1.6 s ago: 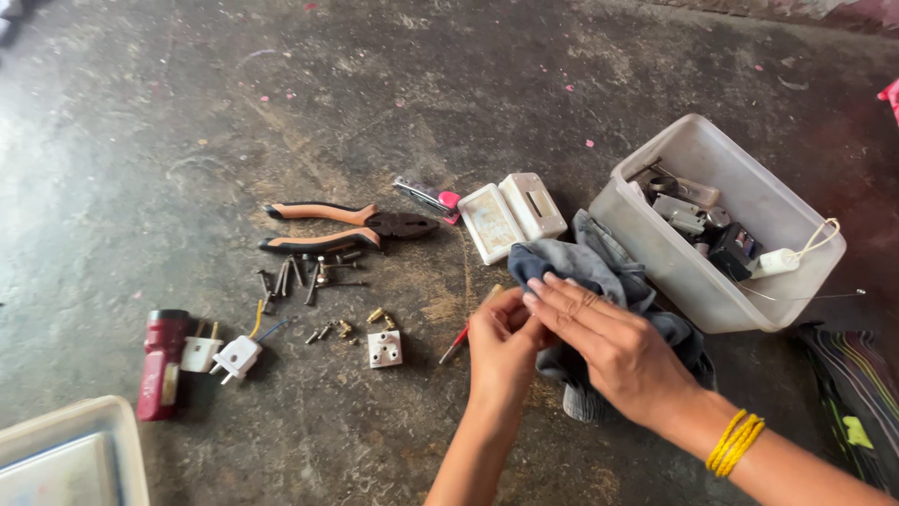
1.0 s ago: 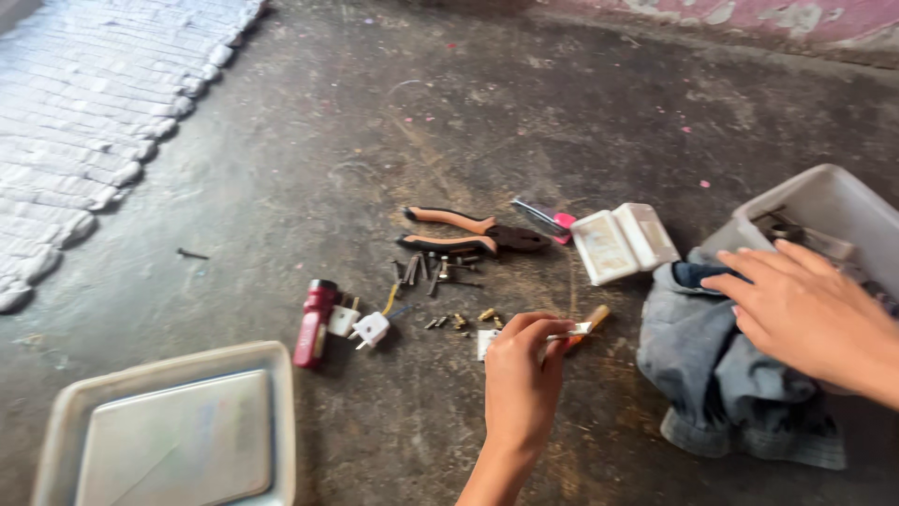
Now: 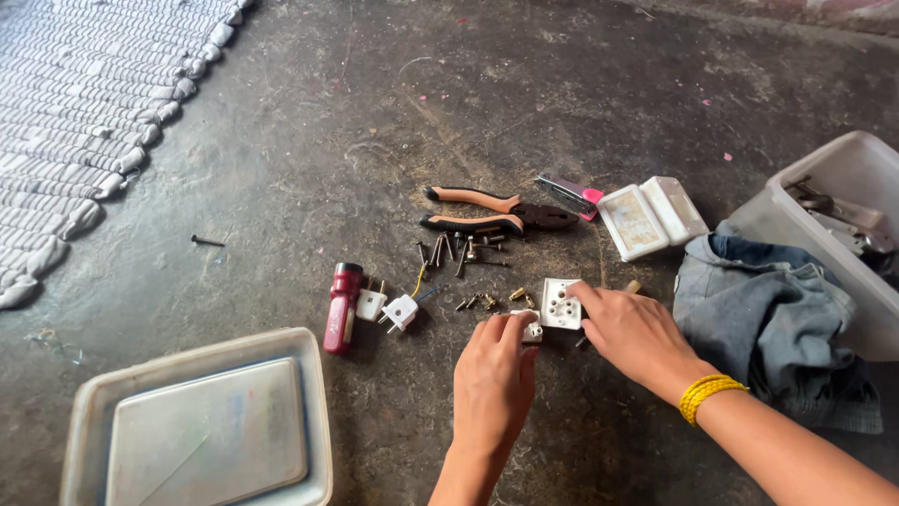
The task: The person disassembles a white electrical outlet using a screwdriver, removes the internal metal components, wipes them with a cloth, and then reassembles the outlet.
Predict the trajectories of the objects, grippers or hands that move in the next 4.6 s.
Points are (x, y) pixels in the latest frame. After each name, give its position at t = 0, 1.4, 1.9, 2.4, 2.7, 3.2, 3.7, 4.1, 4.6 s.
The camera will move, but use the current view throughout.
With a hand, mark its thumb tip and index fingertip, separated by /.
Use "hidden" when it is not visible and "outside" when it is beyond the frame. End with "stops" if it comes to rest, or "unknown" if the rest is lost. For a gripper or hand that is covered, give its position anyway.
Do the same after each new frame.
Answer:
white outlet faceplate: (562, 304) (578, 291) stops
small white outlet back housing: (528, 327) (512, 328) (474, 343) (460, 339) stops
brass terminal: (531, 301) (531, 301) (560, 302) (586, 303) (601, 304) (590, 300) (579, 297) stops
left hand: (529, 352)/(528, 315) (527, 335)/(503, 310) (503, 346)/(473, 314) (581, 326)/(573, 297) (572, 328)/(568, 299) (568, 332)/(568, 299) stops
right hand: (590, 321)/(582, 292) (602, 315)/(586, 287) (547, 309)/(548, 300) (619, 308)/(621, 305) (613, 304)/(601, 298) (592, 293)/(587, 288) (584, 296)/(584, 291) (591, 295)/(592, 284) (595, 303)/(595, 287)

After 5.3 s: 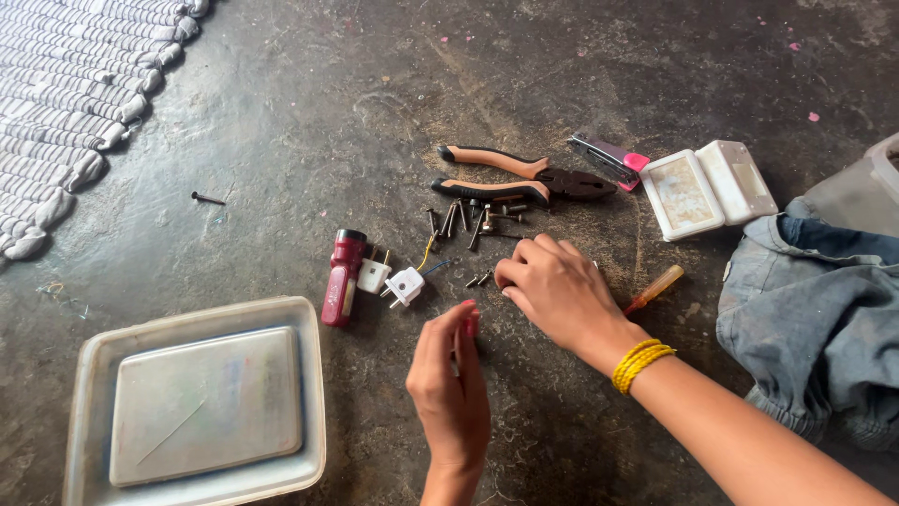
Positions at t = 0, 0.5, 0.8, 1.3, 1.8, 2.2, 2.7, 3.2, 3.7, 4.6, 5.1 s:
brass terminal: (567, 279) (615, 280) (645, 281) (617, 287) (586, 293) (584, 295) hidden hidden hidden (580, 298) (580, 298)
left hand: (464, 321)/(466, 302) (505, 316)/(507, 296) (569, 319)/(561, 287) (569, 333)/(573, 302) (565, 333)/(570, 301) (568, 334)/(572, 302) (569, 332)/(571, 302) (570, 334)/(572, 302) (571, 334)/(574, 302) (575, 330)/(573, 299) (464, 338)/(436, 302)
right hand: (506, 290)/(509, 281) (573, 239)/(580, 236) (645, 276)/(638, 270) (590, 291)/(587, 283) (595, 295)/(599, 281) (590, 298)/(594, 282) (587, 298)/(588, 285) (594, 298)/(588, 287) (592, 297)/(589, 287) (605, 292)/(599, 269) (607, 296)/(600, 278)

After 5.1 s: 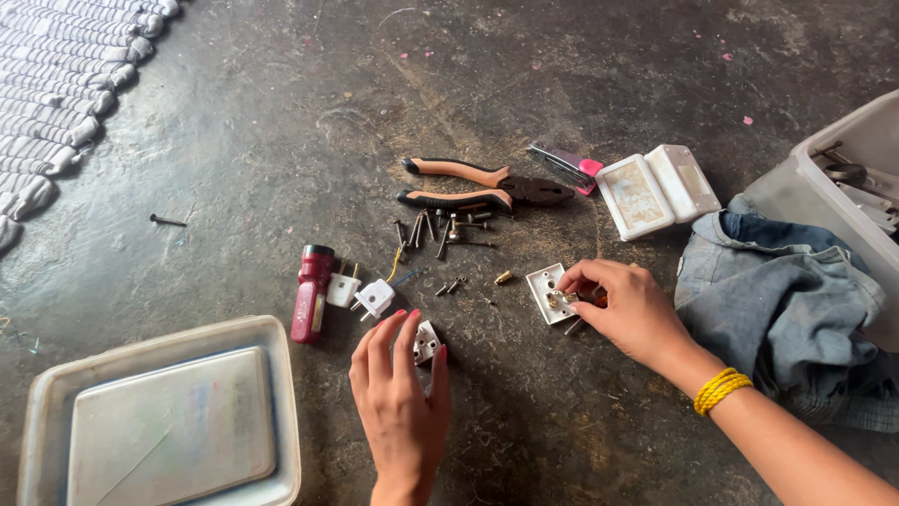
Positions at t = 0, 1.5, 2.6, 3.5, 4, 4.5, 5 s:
small white outlet back housing: (424, 343) (494, 291) (499, 315) (512, 306) stops
thick brass terminal: (503, 277) hidden (526, 263) (526, 308) (520, 311) stops
left hand: (439, 351)/(409, 316) (519, 304)/(476, 260) (515, 332)/(480, 296) (476, 300)/(512, 308) (478, 302)/(515, 311) (483, 303)/(516, 314) (489, 301)/(513, 304)
right hand: (575, 302)/(568, 285) (574, 309)/(562, 280) (532, 270)/(537, 262) (528, 317)/(528, 301) (536, 314)/(527, 294) (549, 320)/(536, 310) (575, 277)/(564, 264)

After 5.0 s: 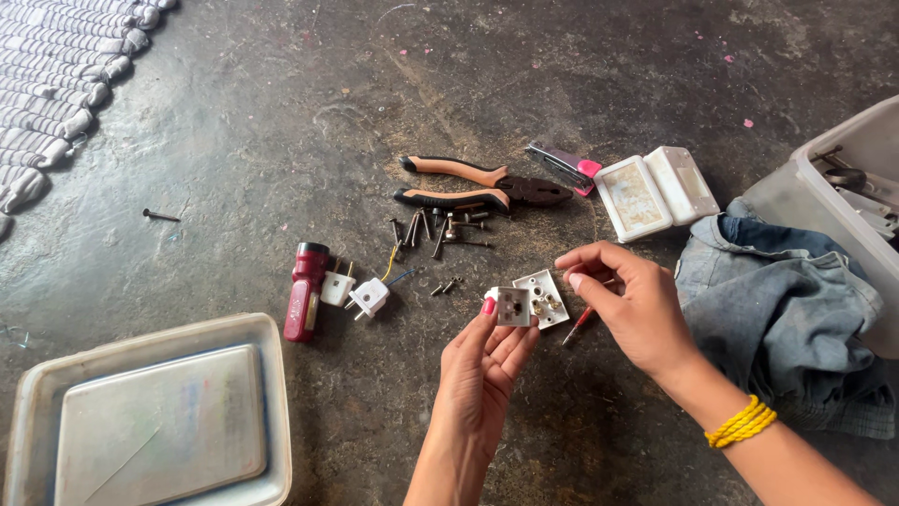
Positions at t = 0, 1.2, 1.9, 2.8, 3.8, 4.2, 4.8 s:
small white outlet back housing: (510, 306) (537, 301) (548, 306) (546, 309) (536, 308) stops
left hand: (486, 301)/(511, 305) (546, 330)/(520, 282) (534, 310)/(537, 297) (527, 304)/(533, 302) (517, 303)/(496, 278) (511, 307)/(492, 283) (514, 306)/(492, 285)
right hand: (574, 278)/(563, 265) (566, 276)/(543, 277) (557, 294)/(568, 275) (562, 294)/(548, 282) stops

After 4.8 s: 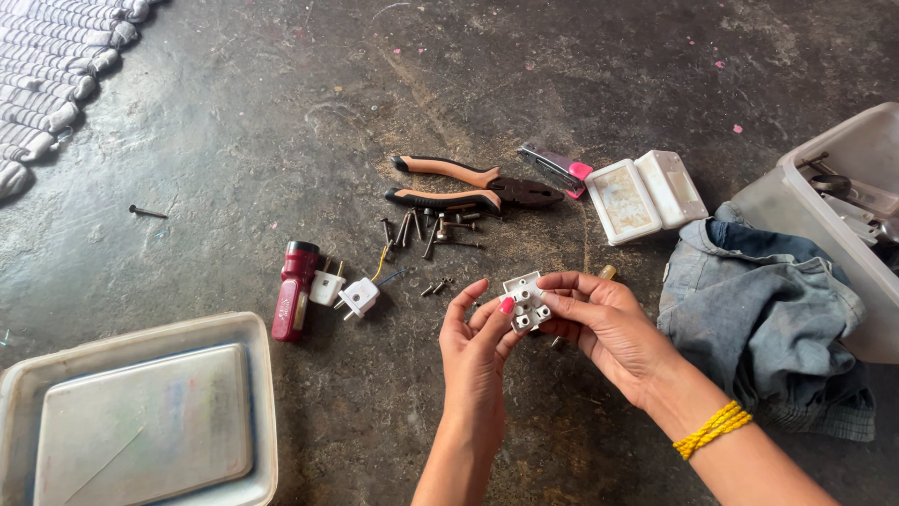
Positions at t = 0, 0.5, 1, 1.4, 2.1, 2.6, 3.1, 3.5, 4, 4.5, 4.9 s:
white outlet faceplate: (523, 284) (523, 284) (523, 284) (523, 284) (530, 305) stops
small white outlet back housing: (527, 308) (535, 295) (525, 293) (560, 271) (592, 298) (592, 302) (589, 304) (591, 303) (593, 310) (589, 311) (577, 304)
thick brass terminal: hidden hidden hidden (568, 268) (598, 291) (598, 294) (595, 294) (596, 295) (594, 298) (589, 300) hidden
left hand: (505, 305)/(484, 284) (528, 303)/(517, 295) (540, 317)/(531, 292) (547, 314)/(517, 266) (539, 341)/(506, 275) (508, 333)/(478, 298) (494, 333)/(475, 302) (493, 330)/(472, 301) (511, 341)/(491, 299) (510, 339)/(493, 302) (519, 344)/(507, 301)
right hand: (551, 294)/(540, 287) (549, 295)/(528, 293) (556, 296)/(534, 284) (597, 276)/(576, 262) (625, 288)/(599, 282) (617, 304)/(592, 287) (615, 299)/(591, 288) (618, 295)/(597, 286) (616, 301)/(592, 295) (613, 296)/(591, 294) (600, 288)/(582, 287)

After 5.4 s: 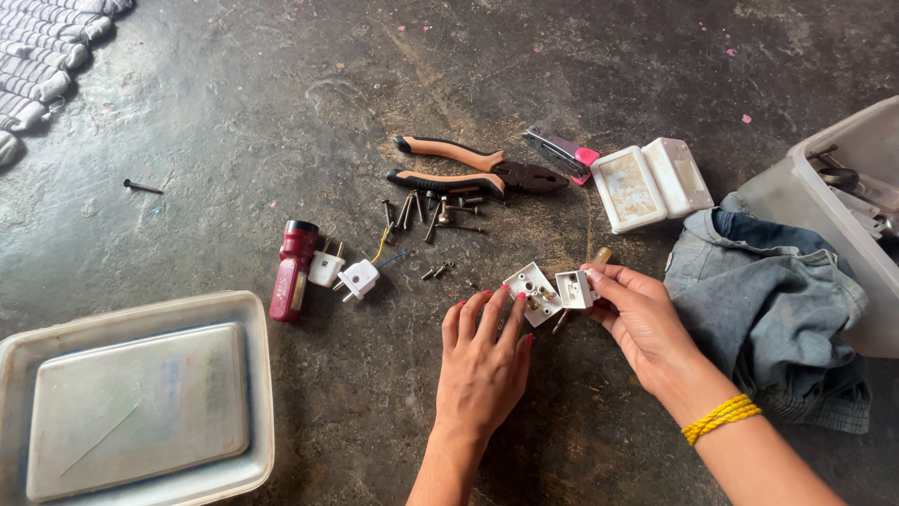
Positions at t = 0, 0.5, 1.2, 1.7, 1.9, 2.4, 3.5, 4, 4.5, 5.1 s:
small white outlet back housing: (575, 290) (581, 290) (575, 286) (575, 286) (574, 280) (594, 271) (581, 268) (581, 276) (585, 276) (577, 280)
left hand: (526, 339)/(517, 294) (528, 337)/(514, 294) (580, 344)/(565, 284) (587, 344)/(567, 280) (593, 342)/(563, 277) (609, 323)/(584, 264) (512, 295)/(514, 279) (506, 308)/(507, 287) (524, 307)/(523, 283) (508, 309)/(507, 286)
right hand: (600, 275)/(584, 272) (604, 276)/(587, 273) (602, 269)/(579, 269) (602, 272)/(579, 274) (596, 264)/(579, 272) (595, 266)/(571, 259) (608, 257)/(576, 246) (601, 274)/(582, 257) (590, 282)/(585, 252) (586, 281)/(577, 257)

